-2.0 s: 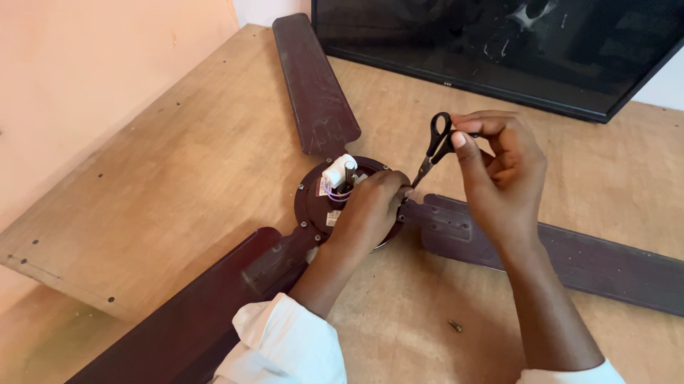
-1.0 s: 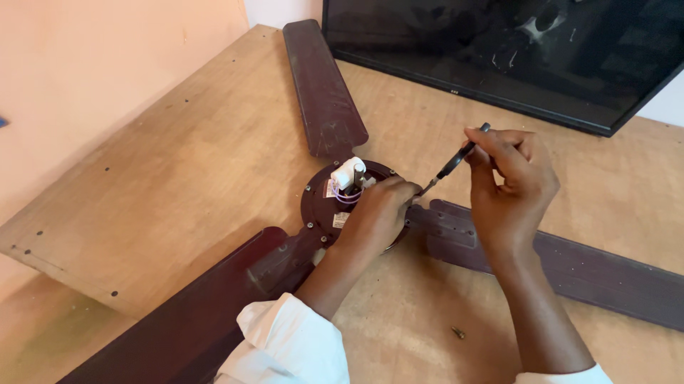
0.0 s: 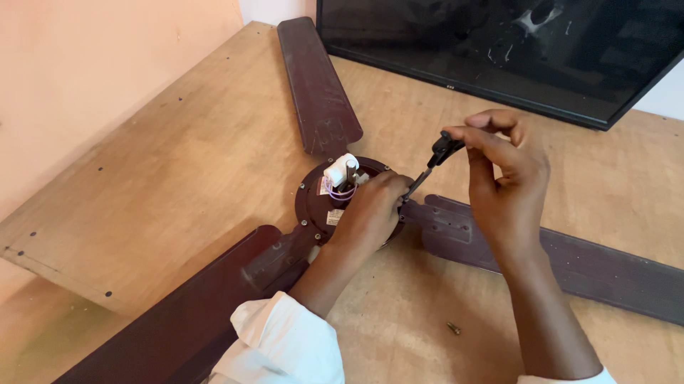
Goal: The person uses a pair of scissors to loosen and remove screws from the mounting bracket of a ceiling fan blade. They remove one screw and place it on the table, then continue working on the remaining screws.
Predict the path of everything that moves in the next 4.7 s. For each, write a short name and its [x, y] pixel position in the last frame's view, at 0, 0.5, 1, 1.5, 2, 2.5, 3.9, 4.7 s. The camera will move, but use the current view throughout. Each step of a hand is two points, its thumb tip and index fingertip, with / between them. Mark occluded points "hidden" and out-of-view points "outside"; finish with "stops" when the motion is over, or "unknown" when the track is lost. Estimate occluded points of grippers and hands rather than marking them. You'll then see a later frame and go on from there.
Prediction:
right hand: [470, 138]/[455, 128] [445, 141]/[452, 125] [468, 147]/[441, 128] [437, 149]/[445, 129] [463, 143]/[452, 126] [436, 149]/[447, 124] [432, 151]/[452, 113] [472, 142]/[454, 125]

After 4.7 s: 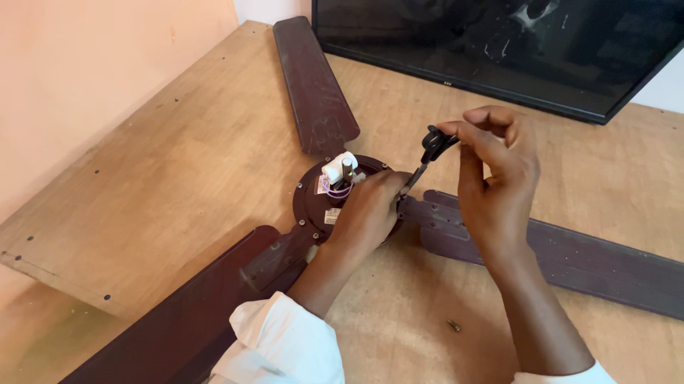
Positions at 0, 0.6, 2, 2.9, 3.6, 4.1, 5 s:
right hand: [468, 139]/[449, 122] [452, 140]/[461, 111] [462, 137]/[448, 114] [448, 145]/[459, 116] [464, 148]/[447, 140] [453, 142]/[452, 112] [441, 140]/[453, 128]

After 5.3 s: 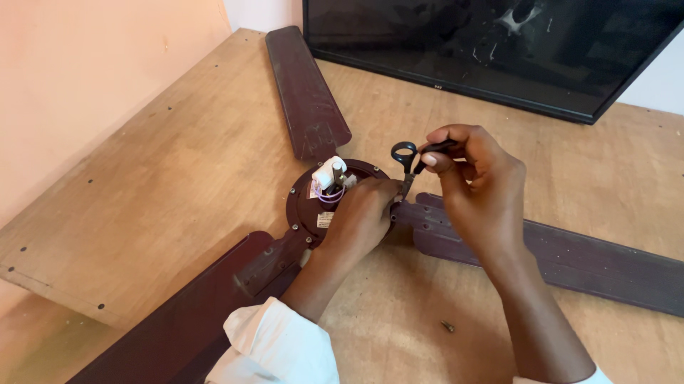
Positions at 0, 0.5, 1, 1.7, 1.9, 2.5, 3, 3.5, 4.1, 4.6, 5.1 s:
black-handled scissors: [413, 167] [435, 174] [465, 165] [544, 153] [535, 158] [551, 157] [557, 162] [529, 169] [521, 171] [515, 165] [526, 161]
single maroon fan blade: [547, 255] [547, 255] [547, 255] [547, 255] [547, 255] [547, 255] [571, 260] outside outside [588, 288] [588, 288]
left hand: [386, 202]/[398, 195] [392, 201]/[403, 188] [400, 201]/[403, 188] [444, 318]/[450, 312] [443, 331]/[445, 328] [434, 272]/[434, 249] [400, 242]/[417, 224] [476, 253]/[492, 246] [479, 262]/[489, 235] [364, 163]/[333, 124] [351, 185]/[325, 168]
right hand: [429, 153]/[433, 137] [475, 149]/[450, 139] [541, 137]/[520, 125] [653, 119]/[649, 110] [631, 116]/[634, 112] [662, 115]/[659, 110] [670, 115]/[673, 100] [620, 128]/[604, 107] [610, 131]/[590, 111] [615, 121]/[597, 95] [632, 108]/[613, 90]

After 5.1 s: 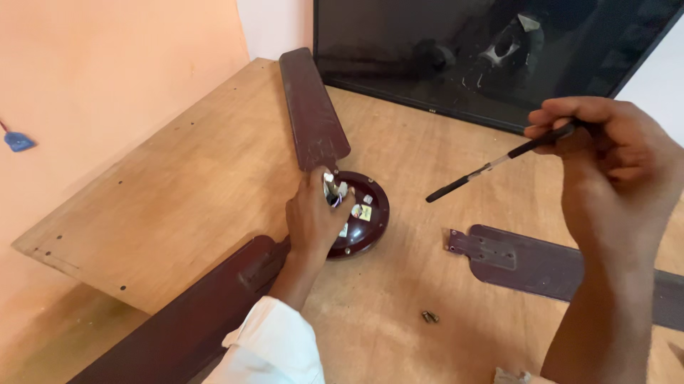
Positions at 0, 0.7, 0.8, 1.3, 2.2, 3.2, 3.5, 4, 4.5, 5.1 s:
black-handled scissors: [494, 163] [476, 166] [470, 171] [479, 174] [467, 180] [454, 170] [450, 170] [445, 175] [433, 181] [404, 197]
maroon ceiling fan: [338, 213] [316, 317] [311, 323] [301, 338] [331, 269] [357, 216] [349, 218] stops
left hand: [351, 190]/[329, 174] [332, 292]/[311, 250] [330, 299]/[314, 254] [314, 326]/[299, 269] [338, 256]/[321, 220] [372, 203]/[367, 154] [399, 204]/[406, 154] [411, 210]/[409, 185] [411, 194]/[413, 186] [400, 192]/[416, 196]
right hand: [572, 122]/[556, 107] [552, 113]/[542, 104] [546, 123]/[529, 110] [546, 123]/[544, 111] [542, 135]/[520, 119] [516, 140]/[506, 121] [515, 134]/[500, 115] [507, 137]/[494, 120] [479, 146]/[469, 127] [417, 182]/[405, 159]

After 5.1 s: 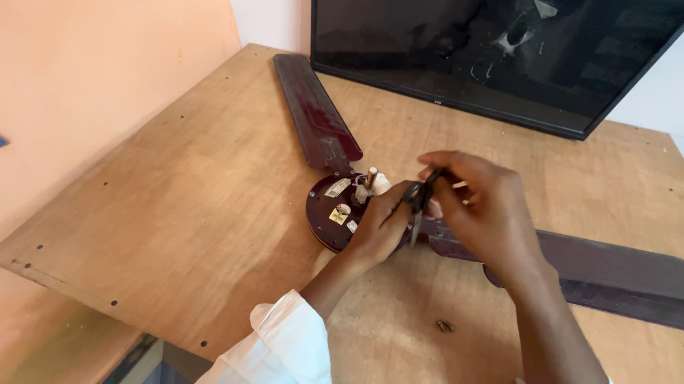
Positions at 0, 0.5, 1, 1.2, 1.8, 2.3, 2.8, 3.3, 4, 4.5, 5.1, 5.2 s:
black-handled scissors: [421, 199] [446, 183] [447, 195] [445, 188] [439, 184] [442, 185] [440, 185] [437, 187] [434, 187] [437, 179] [440, 188] [441, 188]
left hand: [415, 194]/[432, 198] [425, 206]/[432, 194] [417, 217]/[432, 204] [419, 218]/[433, 205] [414, 213]/[428, 198] [415, 215]/[430, 198] [414, 217]/[428, 202] [408, 221]/[423, 210] [407, 219]/[430, 209] [404, 225]/[428, 203] stops
right hand: [439, 185]/[426, 161] [478, 163]/[469, 147] [472, 208]/[446, 174] [451, 177]/[448, 163] [443, 165]/[449, 155] [448, 164]/[457, 148] [449, 164]/[460, 146] [445, 168]/[451, 147] [446, 181]/[432, 169] [435, 174]/[444, 155] [477, 167]/[451, 151] [471, 168]/[449, 158]

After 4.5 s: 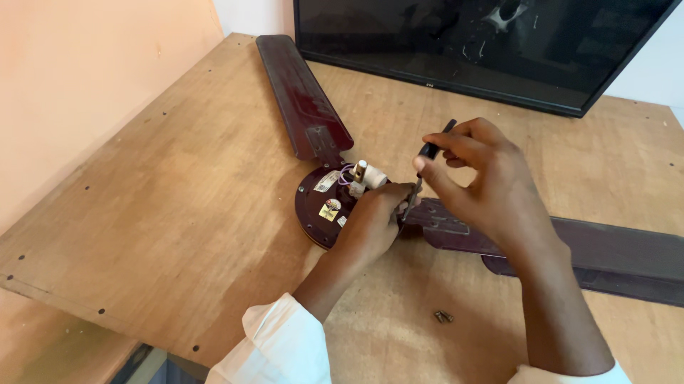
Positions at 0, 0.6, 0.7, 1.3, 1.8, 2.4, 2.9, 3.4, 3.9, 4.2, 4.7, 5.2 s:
right hand: [420, 163]/[429, 141] [465, 153]/[437, 137] [458, 153]/[435, 144] [466, 158]/[431, 139] [435, 162]/[433, 155] [463, 155]/[429, 123] [428, 154]/[432, 142] [464, 158]/[428, 141] [431, 169]/[433, 149] [455, 148]/[438, 113] [443, 161]/[438, 134] [462, 148]/[445, 123]

